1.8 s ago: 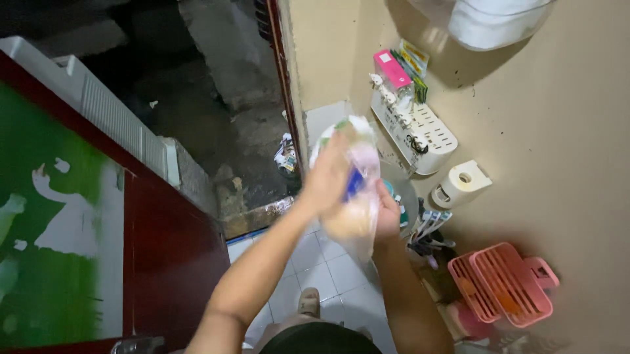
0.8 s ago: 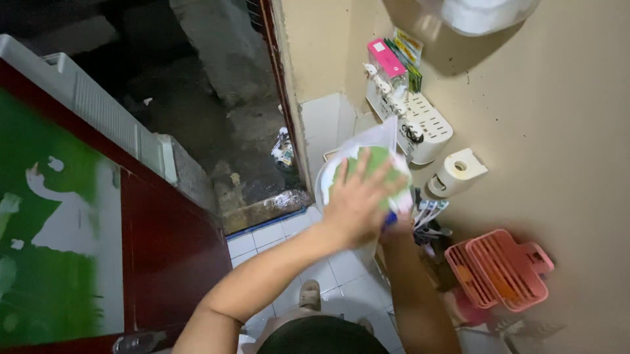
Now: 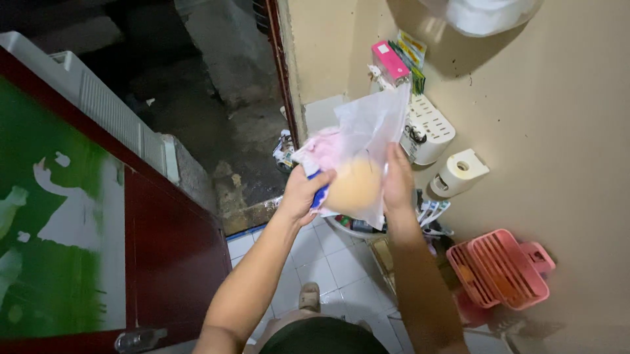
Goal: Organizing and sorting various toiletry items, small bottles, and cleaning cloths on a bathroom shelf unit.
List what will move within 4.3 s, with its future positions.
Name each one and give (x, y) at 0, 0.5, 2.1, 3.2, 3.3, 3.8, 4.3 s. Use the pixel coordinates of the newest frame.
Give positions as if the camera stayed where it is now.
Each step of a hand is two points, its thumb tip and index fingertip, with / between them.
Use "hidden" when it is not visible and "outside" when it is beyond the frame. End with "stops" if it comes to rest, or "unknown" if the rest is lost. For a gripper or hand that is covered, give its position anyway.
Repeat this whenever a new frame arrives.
multicolored cleaning cloth: (318, 162) (382, 158) (383, 167) (401, 185) (400, 198) (389, 196) (374, 194)
translucent pouch with round sponge: (366, 162) (346, 155) (386, 185) (377, 157) (381, 160) (350, 168) (348, 174)
left hand: (327, 167)/(331, 153) (382, 162)/(381, 149) (367, 198)/(399, 175) (376, 212)/(400, 180) (369, 210)/(387, 183) (377, 230)/(407, 197) (361, 232)/(388, 208)
right hand: (394, 144)/(378, 131) (402, 154)/(374, 141) (407, 151)/(380, 131) (369, 156)/(399, 156) (378, 165)/(398, 156) (386, 202)/(398, 187) (373, 202)/(372, 181)

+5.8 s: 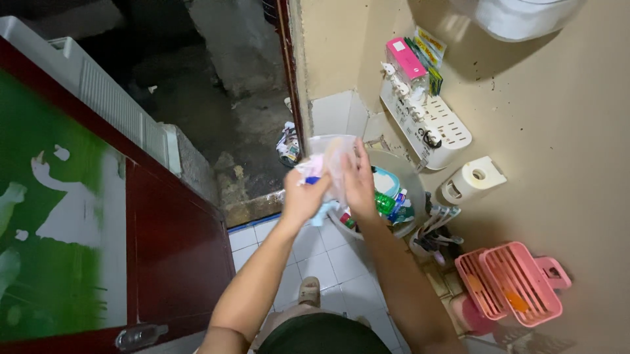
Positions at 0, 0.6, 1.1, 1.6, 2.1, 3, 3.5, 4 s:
multicolored cleaning cloth: (314, 184) (355, 197) (334, 173) outside outside outside outside outside
translucent pouch with round sponge: (336, 165) (355, 155) (374, 168) outside outside outside outside outside
left hand: (324, 174)/(325, 167) (351, 191)/(348, 181) (340, 164)/(341, 144) outside outside outside outside outside
right hand: (348, 157)/(356, 139) (374, 161)/(350, 150) (387, 144)/(369, 138) outside outside outside outside outside

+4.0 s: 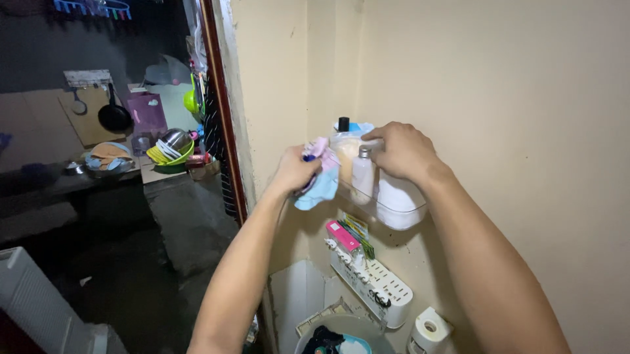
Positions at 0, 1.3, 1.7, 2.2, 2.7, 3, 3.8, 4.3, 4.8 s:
multicolored cleaning cloth: (317, 174) outside outside outside outside outside outside (333, 345) outside
amber dropper bottle: hidden outside outside (332, 346) (336, 339) (354, 348) (341, 346) stops
left hand: (320, 162)/(320, 162) outside outside outside/(323, 337) outside/(329, 336) outside/(338, 343) (301, 333)/(319, 340) (332, 344)/(335, 331) outside/(330, 346)
right hand: (379, 158)/(366, 140) outside outside (335, 338)/(332, 340) (348, 334)/(340, 330) (372, 324)/(355, 332) (348, 350)/(349, 338) (348, 344)/(349, 332) (345, 350)/(335, 340)

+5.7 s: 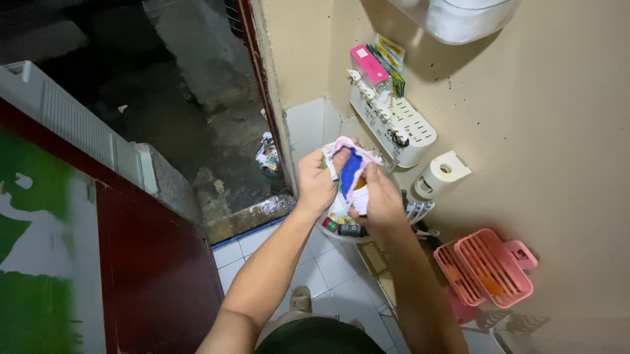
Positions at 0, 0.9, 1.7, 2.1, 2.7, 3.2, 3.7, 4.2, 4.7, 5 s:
multicolored cleaning cloth: (348, 169) (330, 160) (345, 169) (345, 174) (362, 33) outside outside (267, 168) (280, 187) (282, 199)
amber dropper bottle: (360, 194) (348, 181) (363, 194) (375, 140) (408, 1) outside outside hidden hidden hidden
left hand: (352, 160)/(355, 146) (324, 143)/(337, 144) (348, 161)/(348, 157) (357, 167)/(356, 153) (386, 3)/outside outside outside (253, 147)/(266, 143) (264, 177)/(275, 172) (264, 186)/(279, 181)
right hand: (375, 164)/(353, 166) (343, 191)/(358, 173) (357, 199)/(364, 172) (354, 181)/(370, 165) (396, 39)/outside (434, 17)/outside (398, 105)/(409, 84) (340, 187)/(342, 180) (330, 202)/(331, 190) (329, 205)/(335, 192)

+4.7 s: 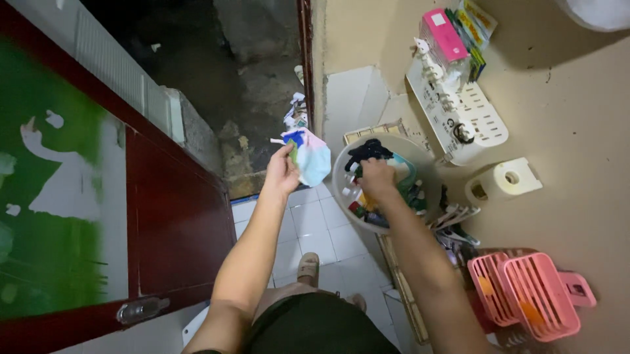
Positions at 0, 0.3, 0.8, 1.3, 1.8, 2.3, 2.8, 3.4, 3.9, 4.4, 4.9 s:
multicolored cleaning cloth: (307, 155) (307, 170) (315, 176) (362, 162) (383, 162) (377, 168) (379, 171) (383, 190) (392, 190) (392, 194) (391, 174)
small jar with orange lid: (368, 188) (368, 187) (367, 185) hidden hidden hidden hidden hidden hidden hidden (451, 183)
small green jar: (355, 167) (359, 175) hidden hidden hidden hidden hidden hidden hidden hidden (530, 259)
left hand: (291, 143)/(304, 139) (291, 152)/(307, 150) (302, 160)/(317, 162) (365, 161)/(368, 152) (383, 156)/(384, 151) (388, 164)/(386, 150) (391, 167)/(390, 153) (394, 178)/(394, 158) (404, 173)/(403, 157) (407, 182)/(408, 162) (395, 149)/(395, 146)
right hand: (356, 179)/(360, 166) (355, 182)/(364, 169) (364, 187)/(359, 179) (379, 180)/(383, 157) (388, 179)/(405, 159) (398, 184)/(415, 157) (393, 182)/(417, 162) (399, 188)/(424, 177) (401, 187)/(426, 172) (410, 196)/(438, 173) (432, 184)/(452, 176)

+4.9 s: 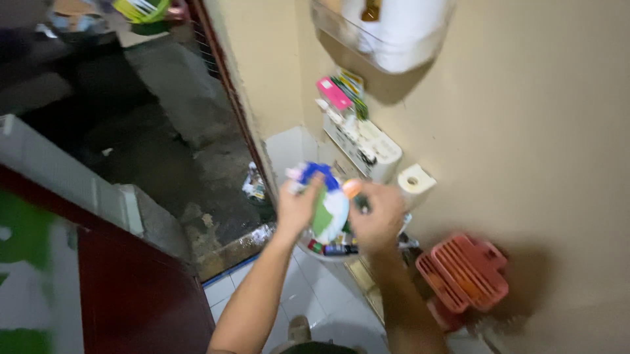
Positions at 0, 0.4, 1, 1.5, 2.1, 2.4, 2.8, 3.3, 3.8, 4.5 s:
multicolored cleaning cloth: (323, 200) (306, 207) (271, 210) (273, 226) (280, 214) (316, 215) (317, 216) (326, 218) (320, 218) (317, 229)
small jar with orange lid: (352, 188) (421, 180) stops
small green jar: (362, 204) (429, 195) hidden hidden (327, 203) hidden hidden hidden (342, 227) (340, 232)
left hand: (319, 179)/(319, 177) (303, 185)/(305, 186) (258, 189)/(268, 187) (262, 207)/(274, 205) (261, 201)/(277, 196) (310, 207)/(309, 189) (311, 204)/(312, 186) (317, 210)/(322, 191) (315, 198)/(326, 192) (324, 212)/(332, 202)
right hand: (350, 197)/(362, 186) (414, 183)/(427, 177) (347, 214)/(346, 206) (338, 208)/(349, 201) (334, 200)/(325, 192) (323, 213)/(311, 202) (330, 209)/(319, 200) (332, 205)/(326, 194) (328, 212)/(344, 216) (326, 223)/(339, 223)

